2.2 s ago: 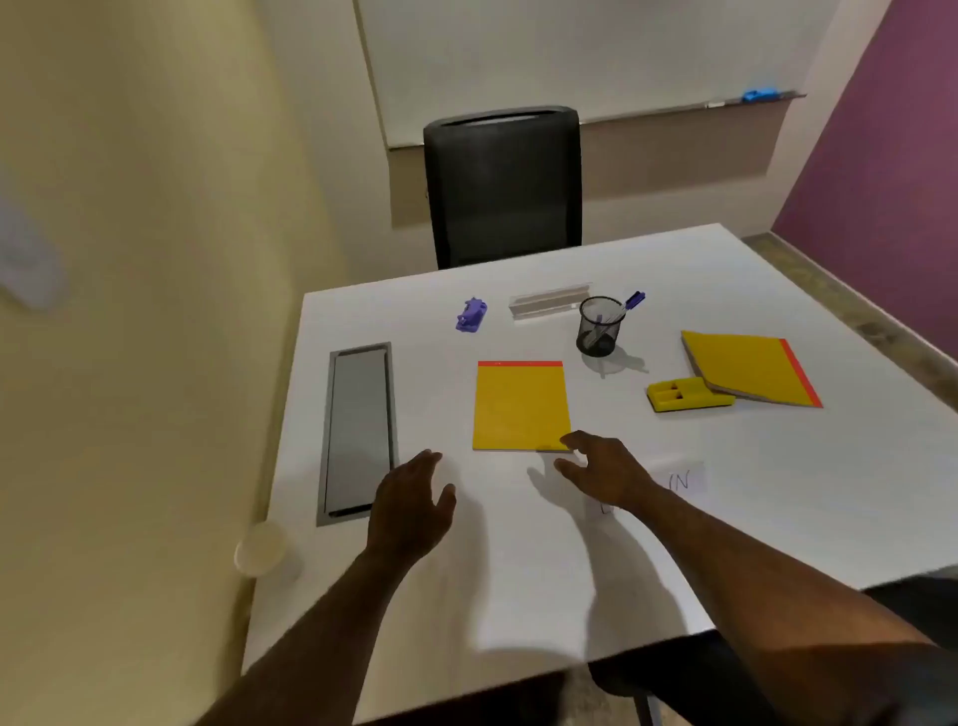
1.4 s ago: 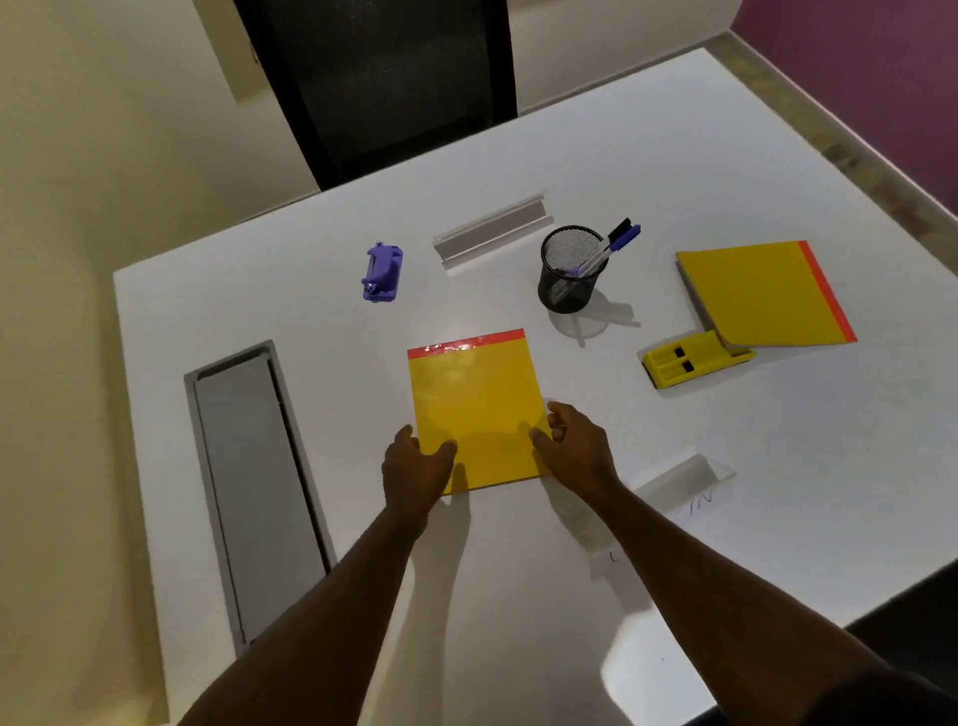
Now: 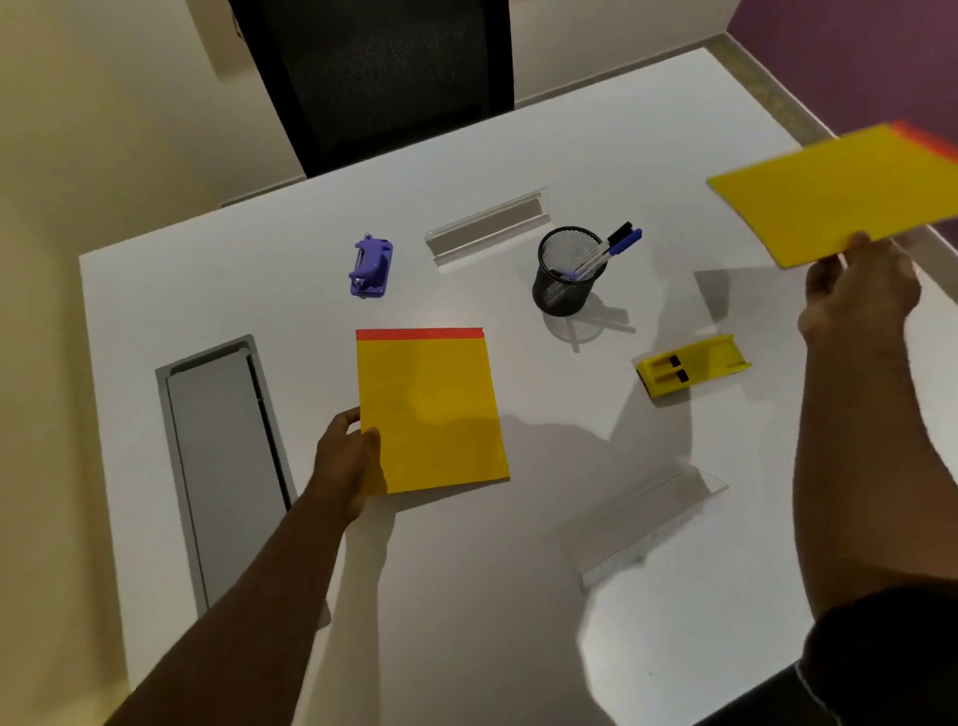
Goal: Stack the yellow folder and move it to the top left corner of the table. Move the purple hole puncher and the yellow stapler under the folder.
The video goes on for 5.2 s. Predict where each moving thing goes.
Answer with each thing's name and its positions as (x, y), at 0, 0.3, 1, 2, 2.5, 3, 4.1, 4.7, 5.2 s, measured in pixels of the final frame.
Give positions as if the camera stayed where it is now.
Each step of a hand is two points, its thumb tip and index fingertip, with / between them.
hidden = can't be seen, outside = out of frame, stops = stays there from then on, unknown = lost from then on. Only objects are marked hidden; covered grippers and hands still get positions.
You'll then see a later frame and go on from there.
yellow folder with red strip: (430, 410) (387, 394) (266, 467) hidden hidden hidden hidden hidden hidden
yellow folder with red strip: hidden (638, 88) (266, 396) (164, 298) (153, 306) (142, 306) stops
purple hole puncher: (371, 266) (371, 266) (371, 266) (371, 266) (371, 266) (371, 266) (167, 379) (109, 428) (111, 428)
left hand: (372, 433)/(367, 411) (324, 417)/(321, 394) (195, 426)/(214, 418) (135, 369)/(112, 355) (118, 351)/(86, 346) (138, 375)/(79, 378) (180, 505)/(128, 484) stops

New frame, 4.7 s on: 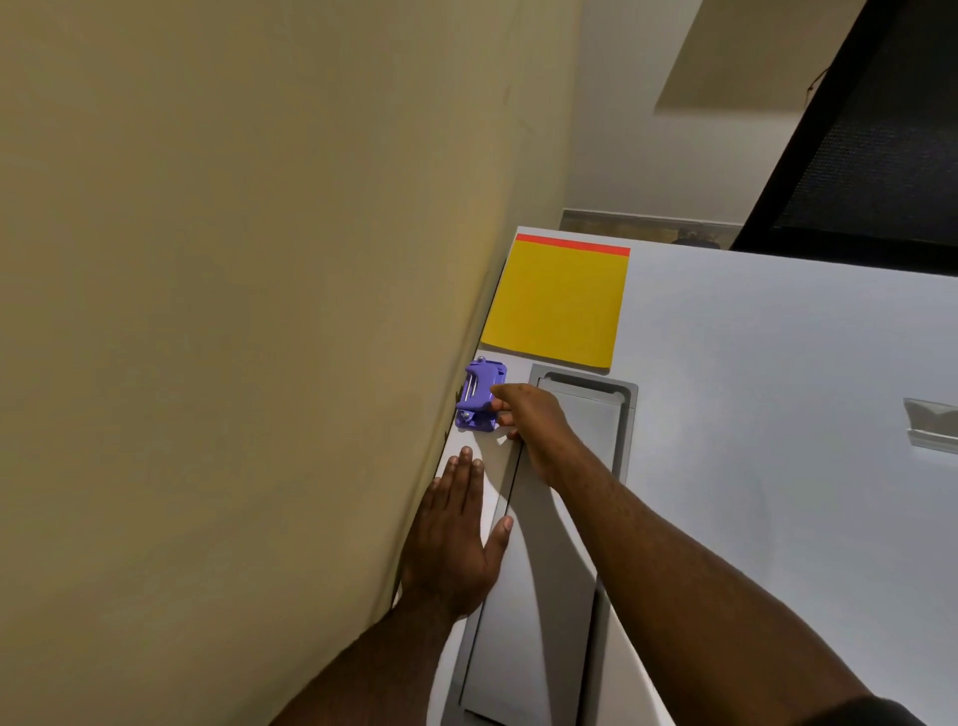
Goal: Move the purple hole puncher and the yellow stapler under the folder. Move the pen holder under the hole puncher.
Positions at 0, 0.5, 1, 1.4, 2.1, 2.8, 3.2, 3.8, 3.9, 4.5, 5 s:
yellow stapler: outside outside outside outside (887, 649) (559, 505) (473, 476) (453, 501) stops
left hand: (505, 516)/(472, 460) (510, 517)/(473, 459) (545, 598)/(510, 530) (566, 686)/(541, 596) (501, 667)/(443, 564) (462, 678)/(420, 567) (458, 667)/(413, 578) (458, 670)/(424, 596) (468, 667)/(432, 606) outside/(594, 650) outside/(577, 723)
right hand: (498, 389)/(492, 399) (589, 465)/(584, 461) outside outside unknown

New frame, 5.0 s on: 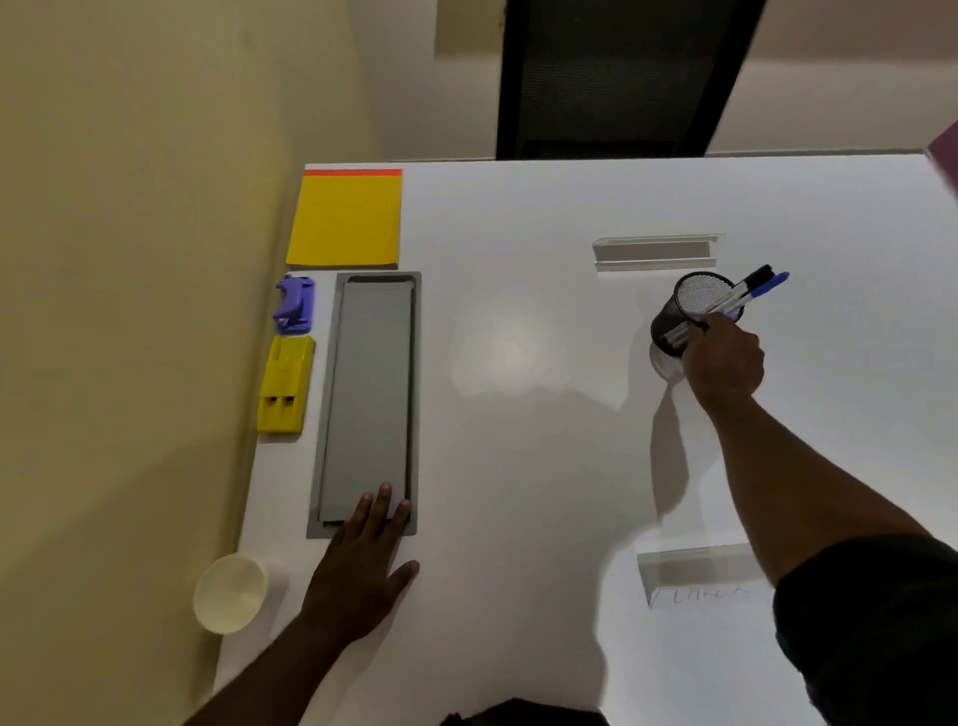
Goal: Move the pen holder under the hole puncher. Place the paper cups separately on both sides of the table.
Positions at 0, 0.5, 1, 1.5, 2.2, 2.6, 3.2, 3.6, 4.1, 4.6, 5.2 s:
black mesh pen holder with pens: (695, 313) (405, 392) (261, 471) (261, 477) (261, 477) (261, 477) (261, 477) (261, 477) (261, 477) (261, 477) hidden
white paper cup: (230, 594) (230, 594) (230, 594) (230, 594) (325, 619) (454, 698) (938, 596) (875, 556) outside outside outside
white paper cup: hidden hidden hidden hidden (316, 665) outside outside outside hidden hidden outside
left hand: (420, 561)/(402, 496) (383, 629)/(356, 556) (377, 663)/(348, 581) (376, 668)/(344, 592) outside/(288, 698) outside/(427, 687) outside outside unknown
right hand: (698, 330)/(704, 327) (420, 419)/(413, 408) (284, 495)/(275, 471) (323, 566)/(309, 529) (347, 660)/(351, 633) outside outside outside/(950, 620) outside outside outside

